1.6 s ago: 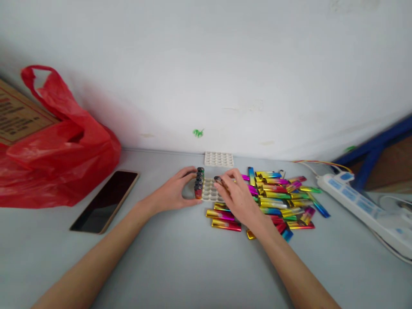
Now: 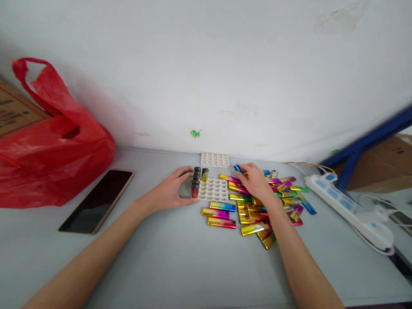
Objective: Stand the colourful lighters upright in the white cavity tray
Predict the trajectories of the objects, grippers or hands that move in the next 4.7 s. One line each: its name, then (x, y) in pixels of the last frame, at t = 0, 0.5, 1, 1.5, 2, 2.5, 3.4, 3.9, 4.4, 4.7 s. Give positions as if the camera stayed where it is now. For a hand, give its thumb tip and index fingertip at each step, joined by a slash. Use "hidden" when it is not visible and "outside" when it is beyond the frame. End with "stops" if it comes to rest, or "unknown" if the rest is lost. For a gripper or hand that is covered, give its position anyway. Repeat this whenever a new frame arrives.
blue and gold lighter: (239, 170) (238, 173) (230, 183) (225, 181) (215, 179) (207, 178) stops
yellow and silver lighter: hidden (246, 172) (246, 172) (246, 172) (246, 172) (246, 172) (246, 172) (241, 166) (236, 174) (237, 179)
right hand: (238, 172)/(236, 168) (229, 167)/(232, 182) (219, 177)/(228, 191) (215, 179)/(220, 188) (209, 178)/(210, 183) (202, 179)/(209, 180) (224, 172)/(225, 174) (240, 168)/(241, 163) (227, 170)/(234, 186) (228, 175)/(236, 190)

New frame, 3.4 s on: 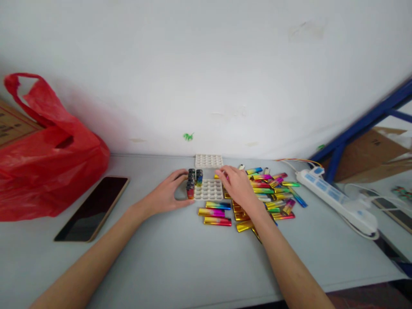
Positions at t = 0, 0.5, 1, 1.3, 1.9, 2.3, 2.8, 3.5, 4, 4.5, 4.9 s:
yellow and silver lighter: (241, 168) (234, 165) (228, 173) (229, 177) (227, 180) (209, 191) (199, 183) stops
magenta and gold lighter: hidden hidden hidden hidden hidden hidden hidden hidden (265, 176) (243, 171) (234, 173)
right hand: (217, 172)/(220, 174) (233, 168)/(235, 163) (220, 170)/(228, 185) (221, 175)/(229, 189) (219, 176)/(225, 188) (205, 183)/(213, 193) (198, 184)/(205, 187) (259, 174)/(251, 166) (258, 174)/(257, 173) (231, 170)/(234, 173) (226, 169)/(228, 183)

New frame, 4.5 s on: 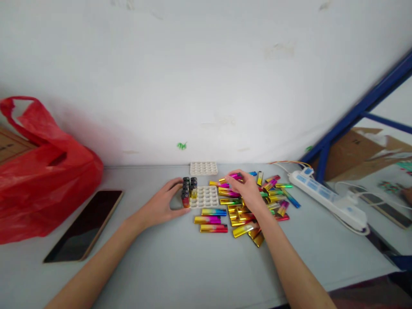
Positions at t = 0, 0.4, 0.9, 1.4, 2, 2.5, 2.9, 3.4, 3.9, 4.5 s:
magenta and gold lighter: (236, 177) (226, 181) (220, 192) (214, 191) (197, 198) (190, 197) stops
pink and gold lighter: (219, 184) (219, 184) (219, 184) (219, 184) (219, 184) (219, 184) (219, 185) (228, 180) (224, 185) (218, 192)
right hand: (225, 176)/(228, 179) (219, 176)/(223, 189) (212, 185)/(219, 199) (208, 187)/(210, 194) (196, 195)/(200, 198) (219, 184)/(220, 186) (224, 186)/(225, 186) (228, 170)/(229, 172) unknown

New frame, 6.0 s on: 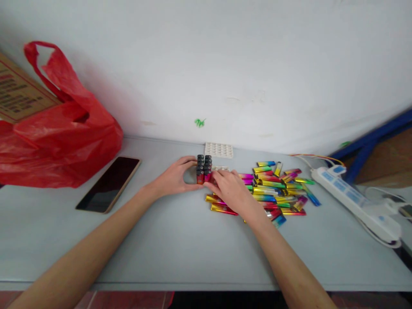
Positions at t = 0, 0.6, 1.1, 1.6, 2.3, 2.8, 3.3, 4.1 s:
purple and gold lighter: (216, 200) (219, 200) (248, 166) (240, 169) (236, 176) (230, 169) (219, 169) (215, 166)
right hand: (208, 181)/(212, 180) (227, 205)/(227, 200) (256, 154)/(250, 160) (229, 163)/(235, 176) (226, 169)/(235, 185) (225, 167)/(223, 174) (215, 168)/(217, 170) (274, 159)/(274, 158)

